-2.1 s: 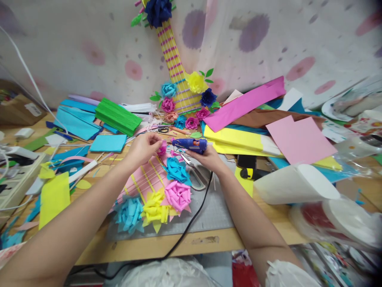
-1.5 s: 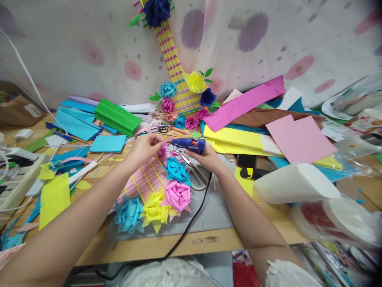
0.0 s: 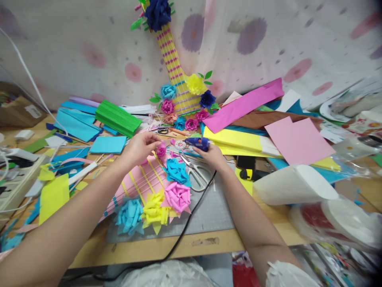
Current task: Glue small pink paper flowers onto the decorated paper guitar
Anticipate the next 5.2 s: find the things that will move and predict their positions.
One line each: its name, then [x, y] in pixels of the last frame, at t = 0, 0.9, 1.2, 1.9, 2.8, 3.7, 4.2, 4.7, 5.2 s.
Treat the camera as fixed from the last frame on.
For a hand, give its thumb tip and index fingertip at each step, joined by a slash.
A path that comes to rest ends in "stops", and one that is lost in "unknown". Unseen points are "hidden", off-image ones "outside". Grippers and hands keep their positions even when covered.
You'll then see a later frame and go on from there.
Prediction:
small pink paper petal: [162, 146] hidden hidden [169, 141] [164, 149] stops
left hand: [164, 143]/[161, 144] [163, 145]/[169, 132] [165, 143]/[176, 123] [163, 133]/[164, 114] [160, 133]/[159, 133] [161, 134]/[162, 135] [161, 134]/[161, 135] stops
right hand: [191, 148]/[195, 148] [201, 146]/[210, 138] [174, 144]/[176, 134] [173, 141]/[172, 139] [165, 148]/[166, 146] [165, 149]/[166, 147] stops

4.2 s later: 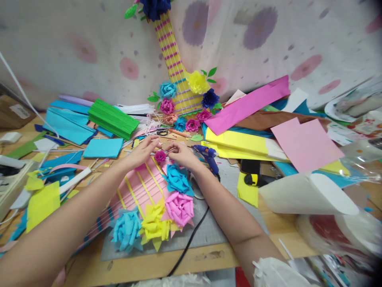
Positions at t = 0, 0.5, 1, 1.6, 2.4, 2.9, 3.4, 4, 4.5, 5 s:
blue hot glue gun: [207, 153] [207, 153] [207, 153] [207, 153] [207, 153] [207, 153] [207, 153] [206, 153] [213, 148] [203, 160]
small pink paper petal: [140, 167] [140, 167] [140, 167] [140, 167] [141, 167] [140, 167] [138, 162] [136, 157] [149, 152] [171, 150]
left hand: [160, 139]/[160, 139] [160, 139]/[159, 139] [159, 139]/[159, 141] [142, 147]/[138, 146] [146, 166]/[139, 166] [140, 163]/[139, 166] [136, 156]/[136, 160] [136, 153]/[135, 156] [158, 156]/[151, 153] [170, 150]/[167, 152]
right hand: [167, 155]/[166, 151] [167, 155]/[166, 151] [167, 156]/[167, 152] [172, 152]/[171, 148] [186, 162]/[189, 166] [192, 170]/[199, 175] [206, 172]/[219, 176] [209, 162]/[217, 160] [206, 154]/[206, 154] [194, 164]/[195, 166]

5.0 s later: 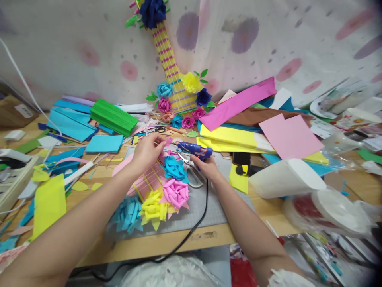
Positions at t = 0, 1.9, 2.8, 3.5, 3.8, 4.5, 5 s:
blue hot glue gun: [196, 150] [205, 145] stops
small pink paper petal: [168, 142] [166, 143] [169, 142] [170, 145] [169, 147] [165, 149] [165, 149]
left hand: [167, 142]/[165, 144] [165, 142]/[164, 144] [167, 147]/[172, 132] [170, 150]/[178, 137] [159, 141]/[158, 134] [165, 148]/[163, 149] [166, 149]/[162, 153]
right hand: [188, 154]/[190, 157] [199, 147]/[202, 149] [172, 143]/[174, 137] [171, 154]/[165, 141] [169, 147]/[171, 142] [167, 148]/[169, 145] [168, 151]/[167, 150]

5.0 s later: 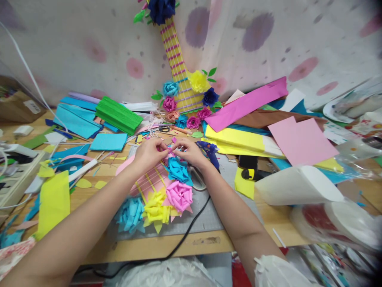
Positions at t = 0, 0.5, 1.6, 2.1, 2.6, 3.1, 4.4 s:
left hand: [170, 150]/[166, 154] [169, 150]/[166, 152] [159, 155]/[158, 149] [158, 154]/[157, 149] [164, 155]/[160, 147] [165, 152]/[162, 143] [153, 144]/[149, 136]

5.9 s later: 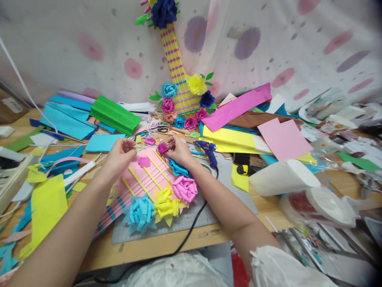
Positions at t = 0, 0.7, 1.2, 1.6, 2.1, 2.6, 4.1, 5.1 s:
small pink paper petal: [144, 162] [144, 162] [144, 162] [144, 162] [144, 162] [144, 162] [148, 161] [156, 144]
left hand: [137, 152]/[133, 144] [137, 152]/[134, 144] [137, 153]/[134, 144] [138, 149]/[134, 140] [139, 146]/[136, 137] [140, 148]/[137, 139] [151, 162]/[144, 162] [158, 145]/[155, 144]
right hand: [162, 154]/[167, 143] [164, 155]/[167, 143] [166, 156]/[170, 144] [166, 156]/[170, 145] [165, 154]/[169, 143] [164, 154]/[167, 143] [182, 149]/[184, 151] [204, 151]/[205, 147]

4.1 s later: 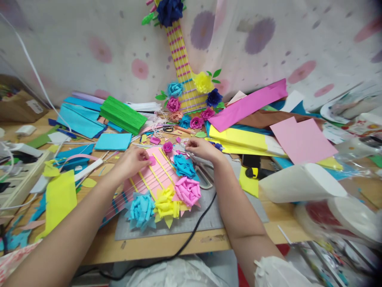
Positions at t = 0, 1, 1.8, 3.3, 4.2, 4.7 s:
blue hot glue gun: [216, 147] [214, 142] [196, 145] [203, 140] [211, 147] hidden
small pink paper petal: [152, 160] [161, 143] [168, 146] [169, 147] [169, 146] [177, 145]
left hand: [155, 161]/[148, 161] [162, 144]/[159, 143] [165, 144]/[163, 145] [169, 146]/[166, 146] [171, 145]/[164, 141] [183, 152]/[182, 139]
right hand: [187, 149]/[188, 151] [209, 151]/[210, 148] [187, 153]/[183, 147] [193, 145]/[192, 143] [207, 158]/[205, 148] [198, 138]/[198, 139]

